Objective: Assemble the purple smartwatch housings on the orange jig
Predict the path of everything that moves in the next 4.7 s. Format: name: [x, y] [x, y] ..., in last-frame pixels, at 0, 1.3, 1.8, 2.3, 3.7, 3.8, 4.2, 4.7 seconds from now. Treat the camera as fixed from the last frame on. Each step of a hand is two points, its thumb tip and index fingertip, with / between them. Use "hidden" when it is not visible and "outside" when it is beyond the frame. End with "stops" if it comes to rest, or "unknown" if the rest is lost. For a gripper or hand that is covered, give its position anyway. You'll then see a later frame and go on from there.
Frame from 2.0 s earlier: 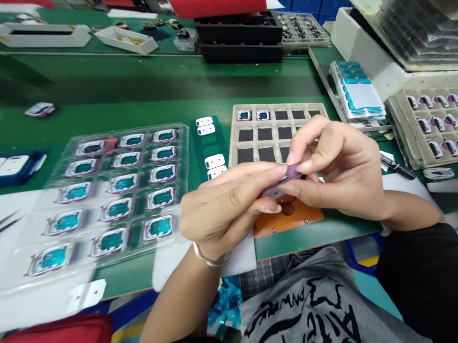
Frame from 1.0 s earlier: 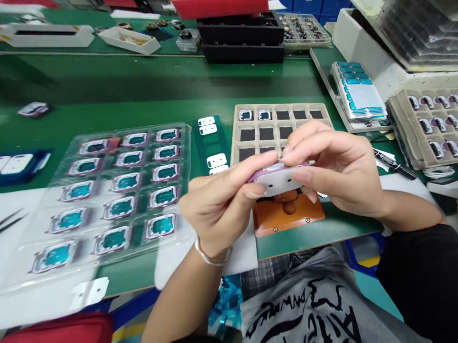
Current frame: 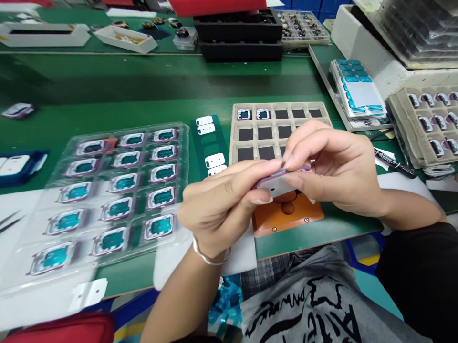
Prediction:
purple smartwatch housing: [281, 177] [289, 176] [268, 188] [250, 179] [264, 181] [259, 175] [248, 169] [250, 168]
white adhesive backing piece: [280, 185] hidden [272, 195] [255, 184] [271, 189] [273, 185] hidden [326, 180]
left hand: [266, 199]/[284, 163] [282, 200]/[301, 173] [290, 237]/[284, 158] [298, 220]/[252, 166] [302, 209]/[264, 164] [299, 206]/[260, 157] [291, 202]/[242, 148] [288, 204]/[243, 150]
right hand: [274, 184]/[283, 173] [261, 196]/[290, 175] [278, 187]/[283, 162] [275, 184]/[259, 176] [263, 180]/[280, 180] [267, 176]/[282, 177] [298, 133]/[310, 146] [331, 171]/[325, 181]

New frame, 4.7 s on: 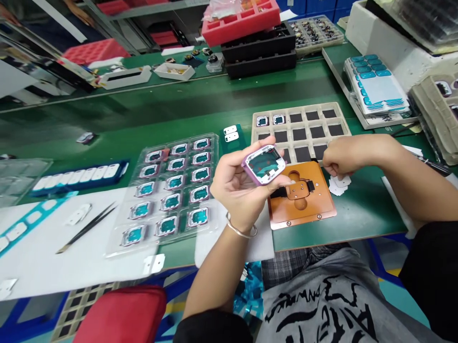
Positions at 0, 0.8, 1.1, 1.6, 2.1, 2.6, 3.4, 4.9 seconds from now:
purple smartwatch housing: [264, 165] [276, 169] [277, 174] [278, 167] [278, 167] [250, 144] [222, 122] [222, 122]
white adhesive backing piece: [231, 137] [231, 137] [231, 137] [231, 137] [231, 137] [231, 137] hidden [261, 147]
white adhesive backing piece: [230, 130] [230, 130] [230, 130] [230, 130] [230, 130] [230, 130] hidden [239, 136]
teal film carrier strip: [233, 146] [233, 146] [233, 146] [233, 146] [233, 146] [233, 146] [237, 134] [269, 153]
left hand: [297, 195]/[258, 150] [286, 196]/[274, 144] [286, 205]/[280, 159] [301, 192]/[272, 161] [305, 186]/[283, 153] [243, 154]/[234, 146] [254, 140]/[225, 116] [267, 158]/[265, 155]
right hand: [346, 169]/[339, 179] [317, 156]/[322, 162] [289, 148]/[303, 155] [297, 153]/[292, 145] [306, 172]/[295, 171] [240, 111]/[237, 109] [281, 125]/[278, 110] [264, 158]/[259, 150]

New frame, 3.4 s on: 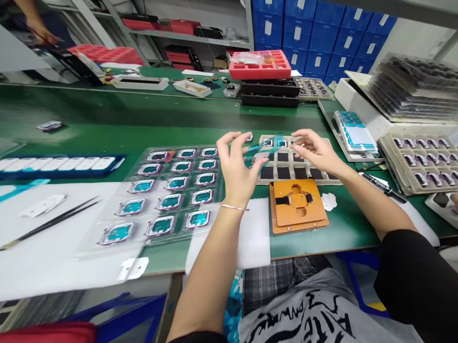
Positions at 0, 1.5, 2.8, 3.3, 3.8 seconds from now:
white adhesive backing piece: hidden [286, 159] [299, 197] stops
white adhesive backing piece: hidden [261, 151] hidden [238, 149] [238, 149]
teal film carrier strip: [266, 149] [285, 165] [248, 168] stops
left hand: [269, 155]/[251, 135] [282, 169]/[277, 168] [219, 153]/[207, 144] [274, 170]/[268, 176] [305, 211]/[300, 207]
right hand: [292, 147]/[289, 137] [285, 167]/[280, 161] [294, 197]/[288, 197] [294, 200]/[293, 201] [294, 161]/[296, 161]

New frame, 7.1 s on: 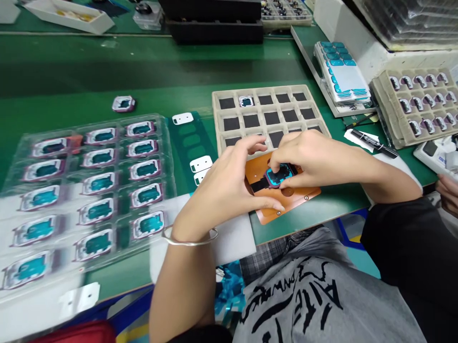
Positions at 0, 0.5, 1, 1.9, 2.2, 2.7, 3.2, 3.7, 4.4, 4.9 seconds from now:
purple smartwatch housing: [281, 174] [280, 176] [280, 176] [282, 176] [282, 176] [265, 153] [243, 163] [259, 173] [246, 159] [253, 158]
white adhesive backing piece: hidden hidden hidden hidden hidden hidden [246, 165] [263, 173] [250, 161] [264, 167]
left hand: [287, 210]/[267, 141] [289, 203]/[270, 143] [287, 197]/[270, 144] [196, 122]/[212, 133] [192, 116]/[210, 129] [265, 208]/[241, 121] [274, 208]/[232, 128] [285, 199]/[266, 142] [262, 203]/[240, 126] [268, 202]/[248, 128]
right hand: [282, 180]/[279, 175] [284, 184]/[279, 176] [291, 171]/[280, 164] [234, 200]/[218, 185] [263, 168]/[257, 163] [275, 179]/[274, 152] [258, 170]/[263, 152] [256, 171]/[262, 161] [266, 162]/[246, 140] [269, 166]/[281, 159]

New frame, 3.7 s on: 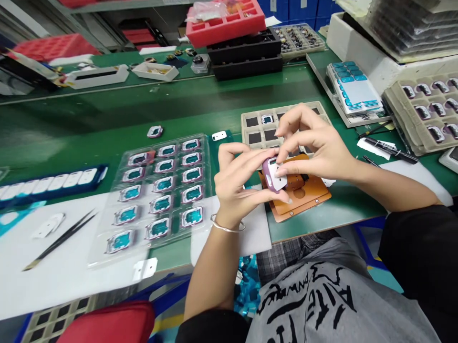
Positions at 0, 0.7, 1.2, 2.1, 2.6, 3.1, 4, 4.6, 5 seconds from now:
purple smartwatch housing: [274, 174] [265, 164] [271, 163] [251, 182] [233, 192] [284, 163] [216, 109] hidden hidden
white adhesive backing piece: [277, 174] [268, 165] [277, 169] [328, 171] [327, 177] hidden hidden hidden hidden
white adhesive backing piece: [219, 135] [219, 135] [219, 135] [219, 135] [219, 135] [219, 135] [219, 135] [228, 133] [227, 123]
teal film carrier strip: [219, 146] [219, 146] [219, 146] [219, 146] [219, 146] [219, 146] [219, 146] [220, 157] [196, 149]
left hand: [294, 196]/[280, 150] [276, 198]/[261, 140] [280, 198]/[267, 141] [263, 187]/[261, 166] [246, 184]/[245, 169] [263, 164]/[283, 166] [233, 156]/[220, 158] [235, 161]/[222, 155] [234, 139]/[232, 139]
right hand: [272, 173]/[277, 166] [279, 166]/[265, 150] [281, 168]/[291, 163] [330, 160]/[326, 166] [328, 165]/[318, 167] [287, 179]/[293, 156] [227, 117]/[217, 103] [223, 144]/[223, 134] [227, 132]/[228, 126]

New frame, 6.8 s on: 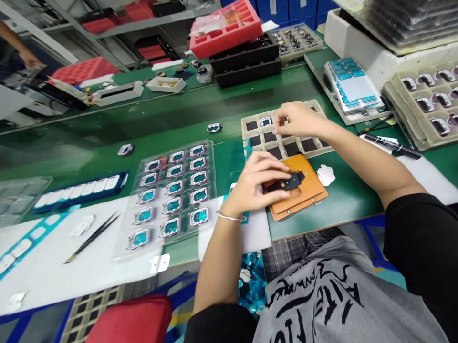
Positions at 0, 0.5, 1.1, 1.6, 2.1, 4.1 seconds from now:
purple smartwatch housing: [266, 122] [267, 122] [293, 174] [291, 173] [287, 179] hidden
left hand: [288, 194]/[289, 180] [295, 219]/[300, 187] [290, 194]/[286, 185] [267, 166]/[273, 170] [266, 165]/[271, 170] unknown
right hand: [278, 135]/[276, 135] [269, 127]/[264, 123] [282, 166]/[281, 170] [293, 175]/[291, 169] [291, 183]/[286, 177] unknown

